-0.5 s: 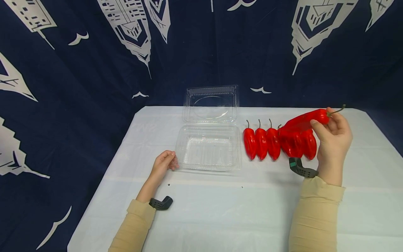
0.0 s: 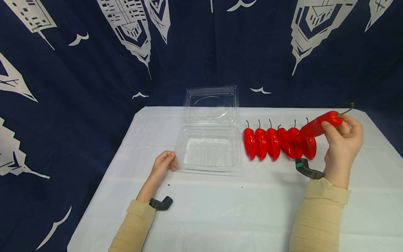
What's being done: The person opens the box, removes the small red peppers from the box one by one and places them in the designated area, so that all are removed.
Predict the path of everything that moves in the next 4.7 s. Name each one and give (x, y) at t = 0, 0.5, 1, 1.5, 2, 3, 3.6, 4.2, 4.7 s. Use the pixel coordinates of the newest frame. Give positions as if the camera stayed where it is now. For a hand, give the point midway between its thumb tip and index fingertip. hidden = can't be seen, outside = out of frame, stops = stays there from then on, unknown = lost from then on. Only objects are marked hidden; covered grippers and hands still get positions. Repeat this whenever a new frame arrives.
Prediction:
red pepper: (321, 124) (332, 130) (334, 134) (332, 137) (333, 138) (328, 142) (324, 143) (322, 142) hidden
right hand: (338, 118) (347, 119) (349, 122) (343, 125) (344, 128) (337, 139) (333, 139) (331, 139) unknown

